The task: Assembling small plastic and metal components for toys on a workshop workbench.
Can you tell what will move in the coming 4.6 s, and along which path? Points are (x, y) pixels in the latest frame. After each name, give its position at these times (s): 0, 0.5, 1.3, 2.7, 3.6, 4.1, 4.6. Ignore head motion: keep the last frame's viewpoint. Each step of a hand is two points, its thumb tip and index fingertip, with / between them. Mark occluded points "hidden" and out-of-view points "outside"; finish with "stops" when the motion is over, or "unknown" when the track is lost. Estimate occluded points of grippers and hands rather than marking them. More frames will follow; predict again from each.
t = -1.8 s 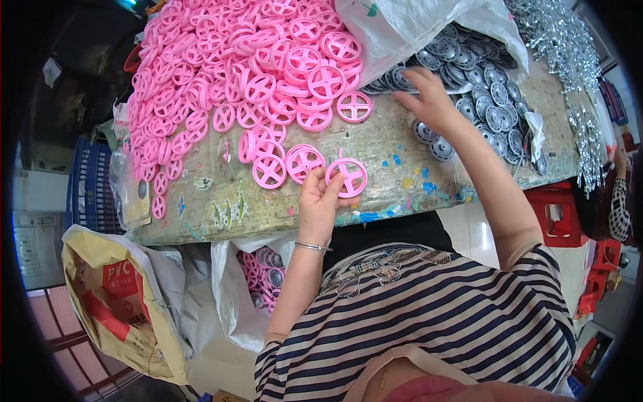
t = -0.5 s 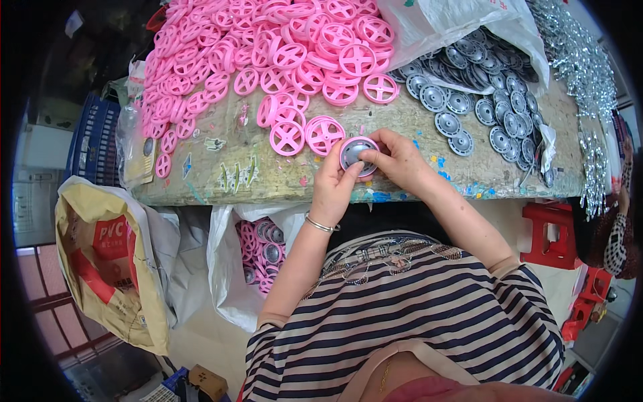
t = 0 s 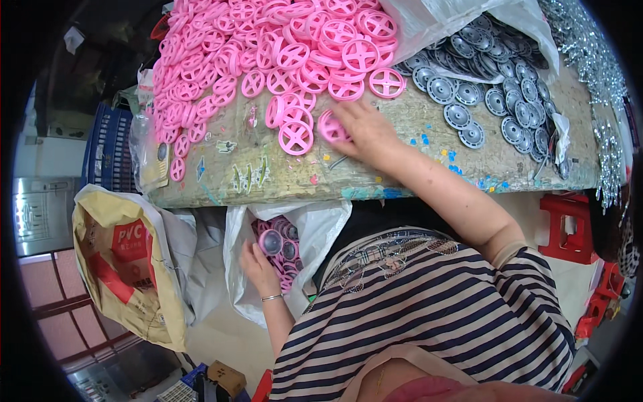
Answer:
pink plastic wheel: (336, 126) (364, 151) (367, 143) (275, 237) hidden hidden hidden
grey hubcap disc: hidden hidden (368, 143) (276, 237) hidden hidden hidden
pink plastic wheel: hidden (341, 119) (341, 119) (342, 115) (360, 147) (365, 150) (310, 185)
grey hubcap disc: hidden (419, 81) (419, 81) (419, 81) (417, 67) (366, 151) (310, 185)
left hand: (254, 247)/(246, 241) (364, 153)/(361, 142) (360, 154)/(358, 130) (252, 229)/(249, 223) (348, 149)/(354, 136) (354, 153)/(359, 136) (293, 188)/(292, 174)
right hand: (335, 148)/(329, 108) (394, 132)/(383, 134) (380, 140)/(374, 115) (346, 132)/(351, 123) (417, 82)/(417, 70) (371, 147)/(366, 126) (383, 110)/(384, 95)

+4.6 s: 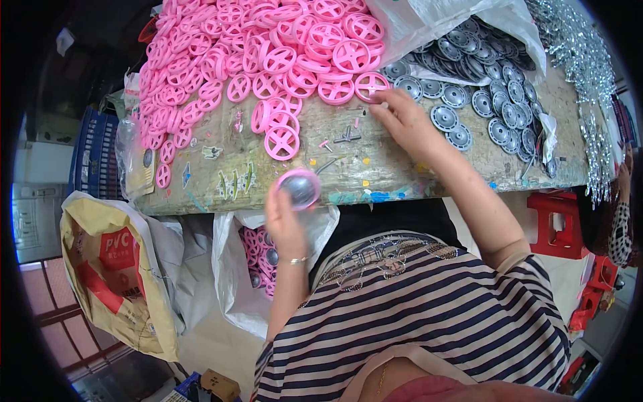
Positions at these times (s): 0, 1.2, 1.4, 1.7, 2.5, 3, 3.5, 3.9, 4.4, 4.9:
pink plastic wheel: (372, 87) (360, 151) (359, 149) (363, 152) (323, 168) (281, 194) hidden hidden hidden hidden
grey hubcap disc: (407, 88) (409, 83) (375, 125) (363, 153) (323, 169) (281, 194) hidden hidden hidden hidden
pink plastic wheel: (336, 88) (336, 88) (336, 88) (336, 88) (336, 88) (336, 88) (339, 87) (360, 116) (351, 151) (344, 143)
grey hubcap disc: hidden hidden (395, 70) (395, 70) (395, 70) (395, 70) (395, 70) (395, 70) (400, 74) (388, 97)
left hand: (281, 192)/(279, 178) (346, 155)/(352, 141) (348, 155)/(351, 141) (352, 157)/(357, 140) (308, 176)/(313, 159) (291, 201)/(271, 188) (258, 236)/(239, 227) (344, 172)/(319, 143) (347, 152)/(344, 141) (338, 150)/(337, 134)
right hand: (372, 112)/(373, 97) (412, 88)/(420, 72) (381, 126)/(372, 107) (368, 151)/(364, 139) (336, 178)/(330, 168) (342, 123)/(336, 108) (348, 101)/(354, 88) (361, 119)/(368, 123) (401, 84)/(404, 63) (402, 96)/(400, 94)

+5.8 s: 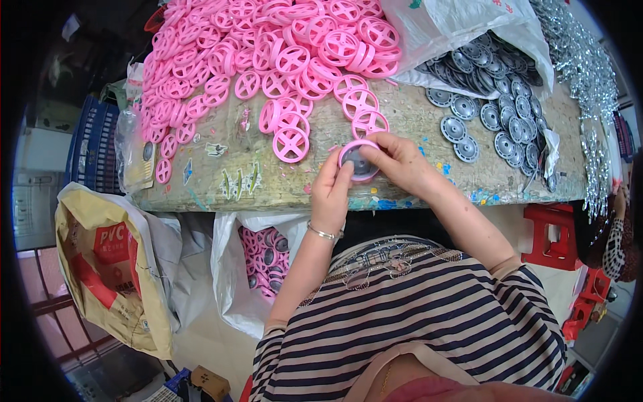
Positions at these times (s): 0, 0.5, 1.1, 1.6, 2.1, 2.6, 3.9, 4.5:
pink plastic wheel: (360, 161) (271, 256) hidden hidden hidden hidden hidden hidden
grey hubcap disc: (360, 161) (272, 256) hidden hidden hidden hidden hidden hidden
pink plastic wheel: (370, 126) (380, 112) (357, 152) (357, 150) (365, 155) (292, 203) hidden hidden
grey hubcap disc: (440, 94) (440, 94) (439, 95) (428, 85) (365, 155) (292, 204) hidden hidden
pink plastic wheel: (360, 104) (360, 104) (360, 104) (360, 104) (360, 104) (365, 101) (356, 155) (364, 160)
grey hubcap disc: (453, 129) (453, 129) (453, 129) (453, 129) (453, 129) (453, 129) (406, 124) (364, 161)
left hand: (347, 166)/(347, 149) (240, 248)/(229, 241) (352, 155)/(358, 148) (347, 154)/(353, 145) (357, 161)/(361, 144) (277, 208)/(277, 194) (348, 160)/(350, 144) (355, 162)/(358, 142)
right hand: (363, 158)/(358, 146) (370, 122)/(374, 92) (433, 107)/(437, 97) (438, 76)/(436, 77) (364, 155)/(362, 140) (363, 114)/(372, 82) (408, 127)/(407, 109) (367, 161)/(367, 153)

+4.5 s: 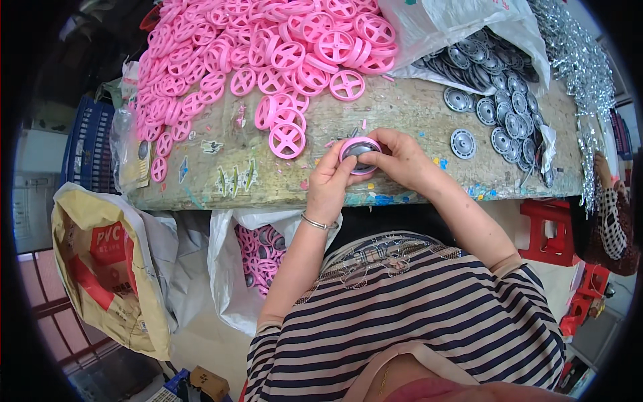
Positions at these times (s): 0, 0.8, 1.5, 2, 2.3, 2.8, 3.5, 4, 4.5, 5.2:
pink plastic wheel: (360, 156) (253, 239) hidden hidden hidden hidden hidden hidden hidden hidden
grey hubcap disc: (360, 157) (252, 240) hidden hidden hidden hidden hidden hidden hidden hidden
pink plastic wheel: (287, 140) (282, 141) (345, 160) (344, 148) (341, 148) (351, 150) (271, 215) hidden hidden hidden
grey hubcap disc: hidden hidden hidden hidden (442, 65) (352, 151) (271, 215) hidden hidden hidden
pink plastic wheel: hidden hidden (359, 95) (359, 95) (359, 95) (359, 95) (360, 96) (361, 115) (338, 160) (338, 149)
left hand: (351, 158)/(353, 138) (241, 241)/(242, 229) (332, 159)/(325, 138) (328, 148)/(337, 136) (333, 152)/(336, 136) (344, 158)/(343, 135) (253, 211)/(257, 198) (289, 198)/(272, 179) (332, 150)/(336, 140) (336, 156)/(329, 132)
right hand: (362, 156)/(362, 149) (306, 160)/(301, 134) (347, 174)/(339, 131) (452, 60)/(454, 47) (446, 70)/(441, 67) (355, 148)/(352, 131) (358, 114)/(363, 83) (376, 100)/(369, 106) (460, 60)/(464, 50) (364, 140)/(356, 118)

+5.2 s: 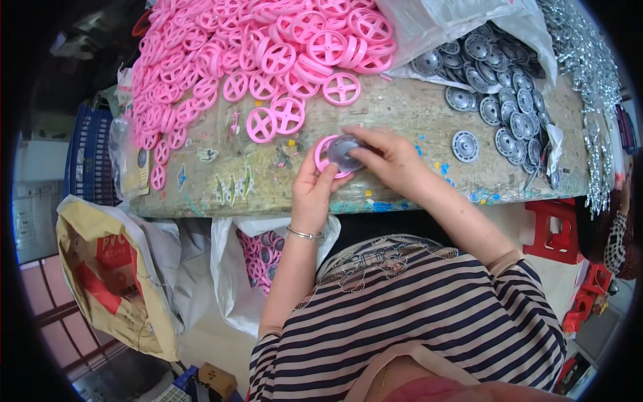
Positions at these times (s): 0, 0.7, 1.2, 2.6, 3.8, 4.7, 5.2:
pink plastic wheel: (335, 157) (285, 207) hidden hidden hidden hidden hidden
grey hubcap disc: (346, 153) (286, 208) hidden hidden hidden hidden hidden
pink plastic wheel: (342, 88) (341, 89) (333, 162) (342, 155) hidden hidden hidden
pink plastic wheel: hidden hidden hidden hidden (361, 97) (352, 159) (347, 163)
grey hubcap disc: hidden hidden hidden hidden hidden (388, 147) (346, 161)
left hand: (333, 164)/(325, 139) (265, 202)/(269, 190) (313, 184)/(288, 163) (333, 161)/(334, 141) (330, 169)/(335, 154) (345, 165)/(346, 149) (337, 167)/(344, 152)
right hand: (361, 147)/(351, 125) (346, 118)/(346, 103) (345, 154)/(348, 158) (346, 155)/(346, 143) (371, 110)/(370, 91) (394, 147)/(384, 134) (370, 184)/(346, 156)

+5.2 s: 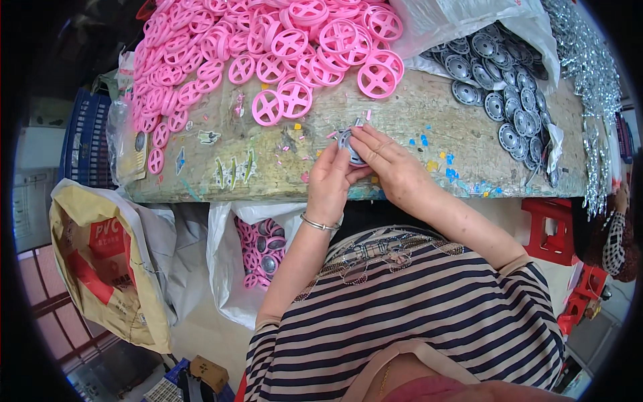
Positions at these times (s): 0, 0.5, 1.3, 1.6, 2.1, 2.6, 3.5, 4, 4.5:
pink plastic wheel: (355, 148) (370, 152) hidden hidden hidden hidden hidden hidden hidden
grey hubcap disc: (354, 146) (370, 154) hidden hidden hidden hidden hidden hidden hidden
pink plastic wheel: (376, 79) (376, 79) (383, 72) (371, 155) (363, 144) (355, 145) (261, 224) hidden hidden
grey hubcap disc: hidden hidden hidden hidden (446, 60) (354, 144) (261, 225) hidden hidden
pink plastic wheel: (387, 65) (387, 65) (387, 65) (387, 65) (387, 65) (387, 65) (387, 76) (377, 147) (372, 138)
left hand: (344, 151)/(352, 137) (359, 157)/(363, 140) (239, 228)/(233, 220) (356, 153)/(348, 128) (347, 140)/(355, 128) (348, 148)/(351, 130) (246, 222)/(246, 211) (337, 164)/(332, 138) (349, 137)/(359, 126)
right hand: (377, 169)/(355, 139) (368, 151)/(366, 142) (378, 92)/(380, 49) (368, 179)/(363, 128) (453, 74)/(448, 55) (373, 166)/(357, 132) (383, 86)/(393, 54) (368, 172)/(368, 120) (461, 94)/(466, 79)

